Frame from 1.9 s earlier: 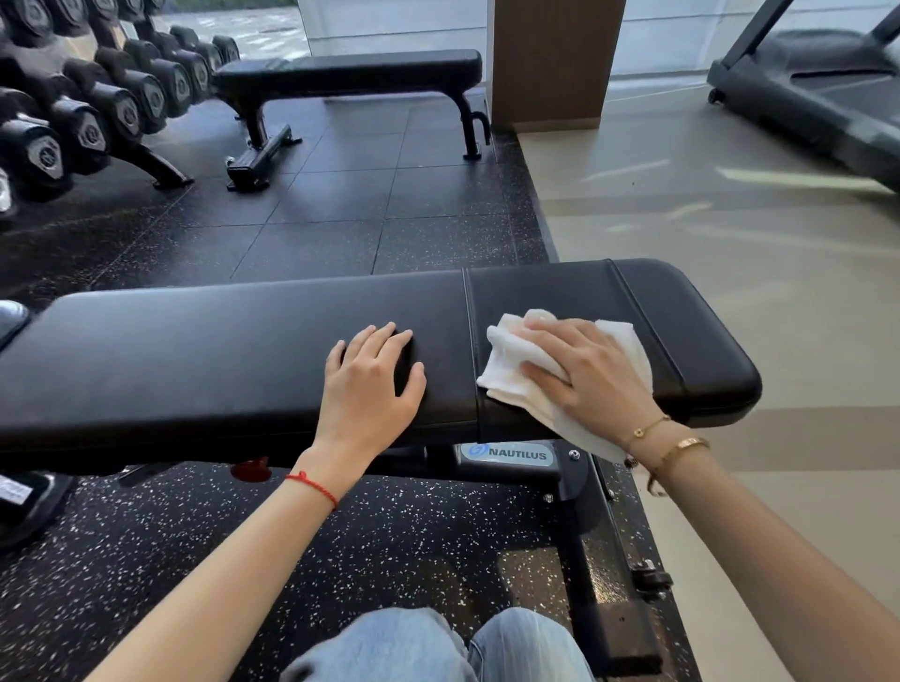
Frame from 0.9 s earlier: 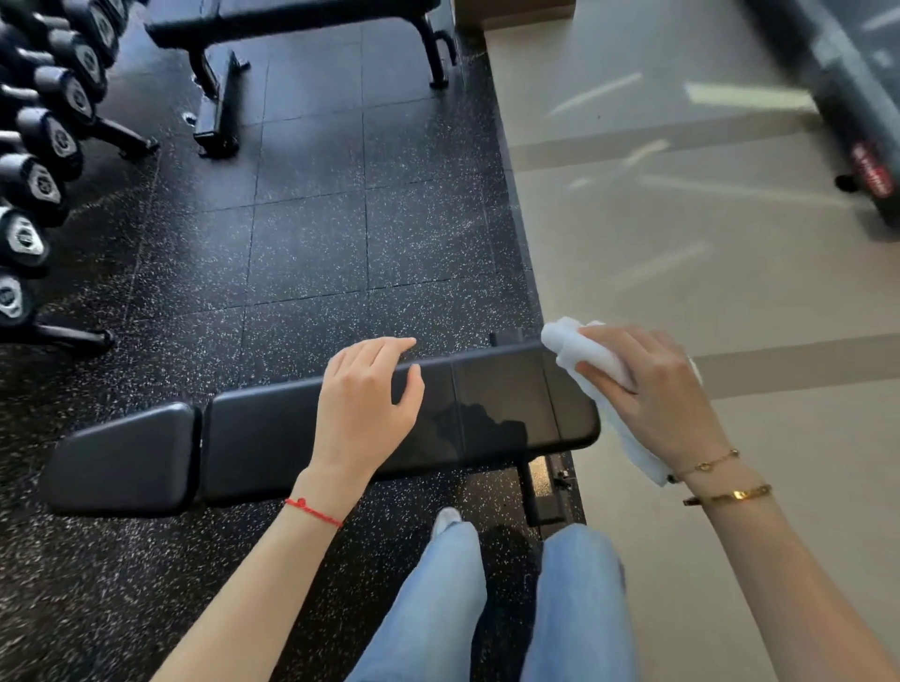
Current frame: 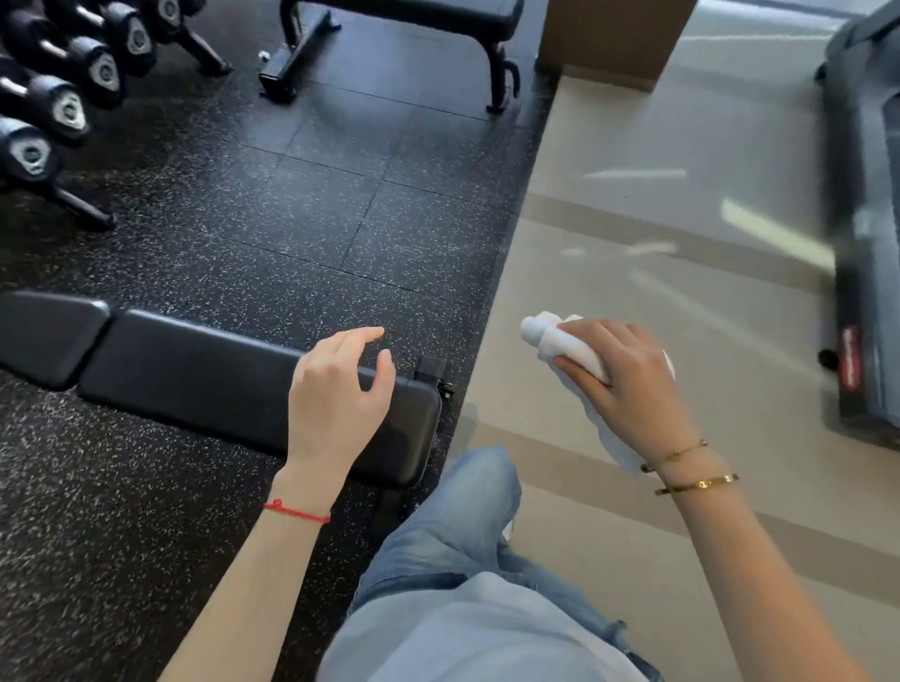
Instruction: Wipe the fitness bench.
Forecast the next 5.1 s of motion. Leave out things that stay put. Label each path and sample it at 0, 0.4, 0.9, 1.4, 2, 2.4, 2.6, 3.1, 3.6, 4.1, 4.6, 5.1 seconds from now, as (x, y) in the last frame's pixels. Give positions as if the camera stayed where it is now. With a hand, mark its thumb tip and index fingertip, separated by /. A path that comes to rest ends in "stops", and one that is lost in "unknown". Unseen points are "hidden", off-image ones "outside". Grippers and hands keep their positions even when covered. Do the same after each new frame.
white cleaning cloth: (593, 377) (523, 204) (365, 72) (169, 64) (226, 235) (308, 345) (313, 364) (339, 365) (313, 360) (309, 359) (328, 366) (301, 355)
left hand: (383, 355)/(380, 333) (367, 237)/(359, 227) (254, 158)/(244, 156) (176, 181)/(161, 189) (300, 299)/(295, 311) (360, 381)/(355, 394) (367, 393)/(362, 409) stops
right hand: (561, 357)/(563, 340) (492, 202)/(487, 190) (342, 83)/(329, 80) (172, 79)/(156, 100) (244, 236)/(243, 260) (324, 339)/(322, 358) (332, 357)/(325, 380) (356, 360)/(357, 379) (336, 361)/(324, 377) (331, 361)/(321, 375) (350, 367)/(344, 380) (324, 357)/(316, 372)

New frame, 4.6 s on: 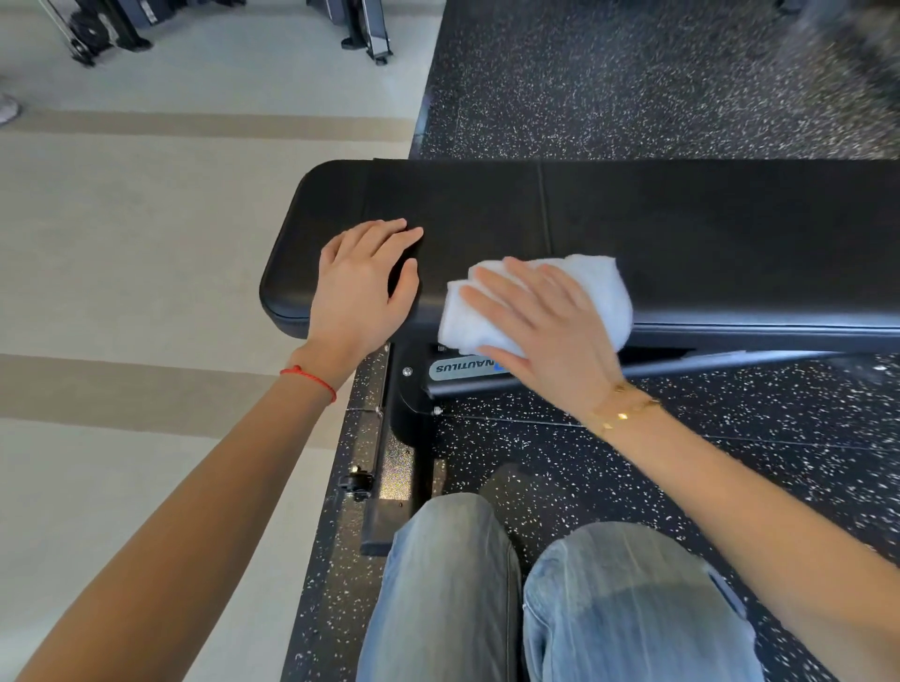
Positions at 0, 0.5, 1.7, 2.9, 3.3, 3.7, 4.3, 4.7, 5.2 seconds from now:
white cleaning cloth: (536, 307) (615, 308) (816, 319) outside outside outside outside outside outside
left hand: (404, 258)/(412, 233) (406, 259)/(415, 233) (657, 262)/(644, 236) (730, 263)/(710, 231) (731, 263)/(709, 230) (732, 264)/(710, 231) (788, 264)/(771, 230) (832, 266)/(811, 232) (835, 266)/(814, 232)
right hand: (485, 333)/(479, 276) (559, 336)/(553, 279) (764, 357)/(763, 294) outside outside (863, 362)/(877, 297) outside outside outside

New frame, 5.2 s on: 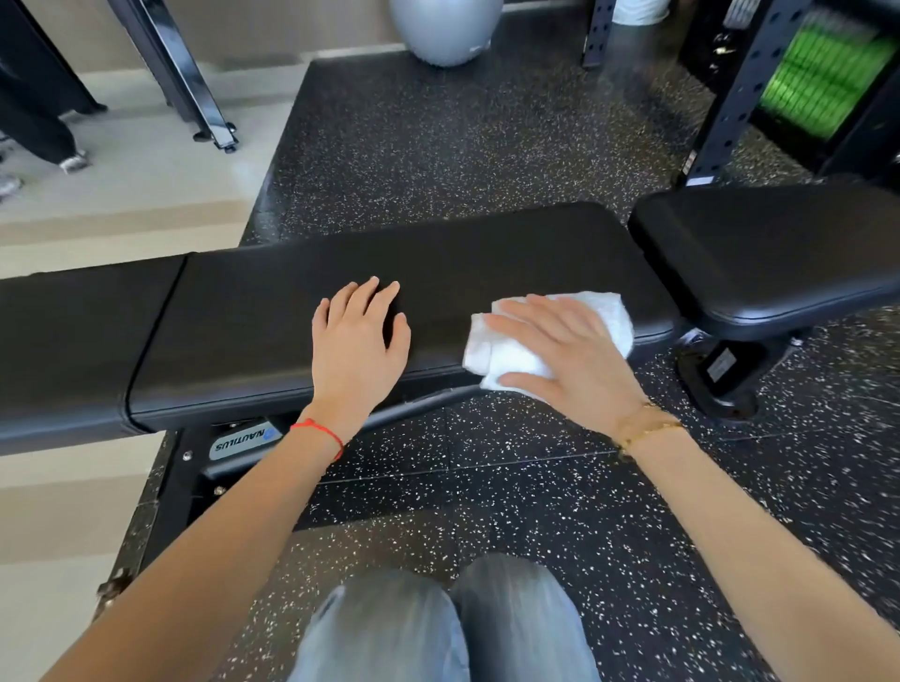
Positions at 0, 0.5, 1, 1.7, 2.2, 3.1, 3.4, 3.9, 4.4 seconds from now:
white cleaning cloth: (547, 339) (550, 340) (760, 307) (809, 305) (838, 300) outside (823, 303) (805, 300) outside
left hand: (394, 316)/(388, 287) (433, 297)/(428, 268) (581, 281)/(576, 254) (640, 283)/(624, 255) (633, 284)/(622, 255) (632, 285)/(623, 255) (632, 284)/(621, 255) (632, 284)/(622, 253) (717, 195)/(704, 173)
right hand: (502, 374)/(495, 316) (496, 325)/(504, 298) (692, 300)/(699, 270) (763, 331)/(760, 274) (782, 329)/(778, 270) (850, 309)/(834, 256) (785, 341)/(767, 280) (764, 319)/(739, 280) outside/(899, 152)

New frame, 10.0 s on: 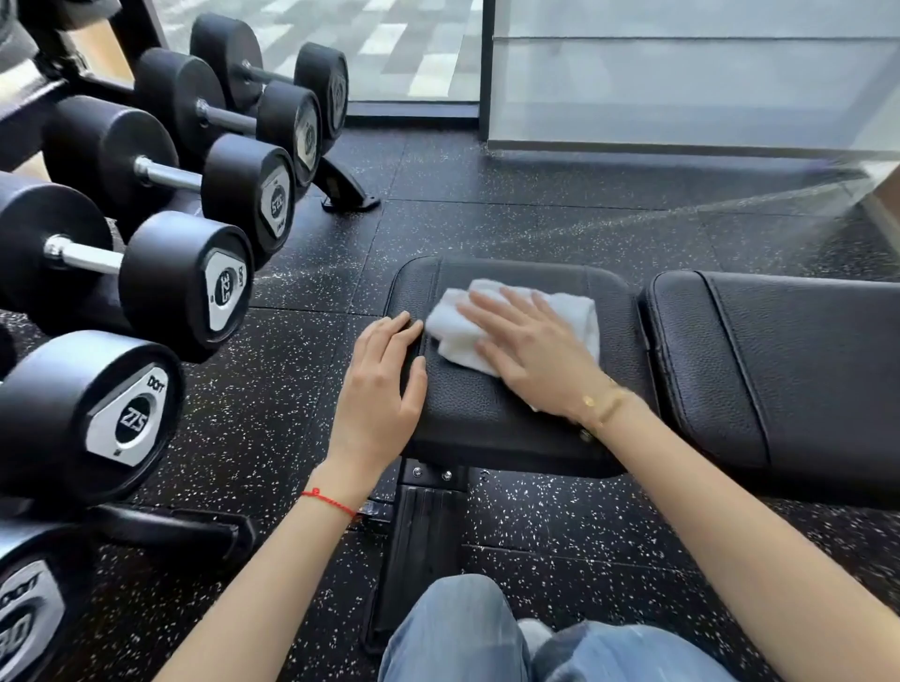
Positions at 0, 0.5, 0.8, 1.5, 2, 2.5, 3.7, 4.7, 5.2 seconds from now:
white cleaning cloth: (513, 330) (585, 430) (539, 432) (513, 421) (546, 423) (566, 400) (713, 400) (826, 374) (784, 338)
left hand: (417, 360)/(415, 327) (417, 360)/(413, 329) (415, 359)/(411, 329) (416, 358)/(412, 329) (416, 358)/(412, 328) (436, 356)/(435, 319) (587, 369)/(578, 328) (607, 362)/(586, 331) (605, 362)/(588, 327)
right hand: (481, 340)/(465, 302) (554, 462)/(532, 406) (505, 467)/(486, 417) (465, 456)/(469, 389) (501, 453)/(504, 392) (526, 390)/(520, 341) (679, 370)/(683, 336) (794, 359)/(773, 319) (752, 320)/(732, 279)

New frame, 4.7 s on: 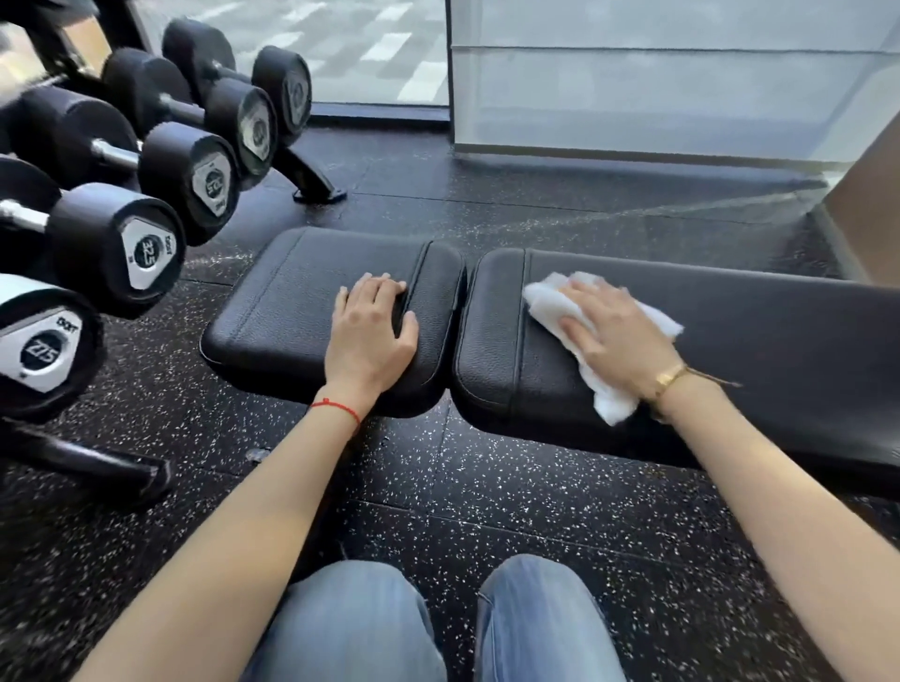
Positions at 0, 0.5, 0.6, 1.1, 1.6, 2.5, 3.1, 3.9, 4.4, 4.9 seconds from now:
white cleaning cloth: (598, 335) (572, 303) (534, 300) (528, 305) (562, 305) (508, 389) (570, 403) (556, 331) (564, 296) (625, 327)
left hand: (408, 314)/(400, 289) (406, 315)/(400, 285) (406, 314)/(399, 284) (406, 314)/(399, 284) (406, 313)/(400, 284) (403, 313)/(398, 286) (404, 312)/(398, 285) (466, 308)/(462, 279) (474, 322)/(470, 295) (475, 322)/(472, 295)
right hand: (567, 319)/(563, 286) (537, 284)/(537, 251) (498, 282)/(496, 249) (496, 284)/(496, 253) (518, 291)/(529, 254) (480, 429)/(460, 373) (537, 441)/(519, 386) (516, 314)/(519, 277) (525, 277)/(527, 246) (584, 310)/(579, 272)

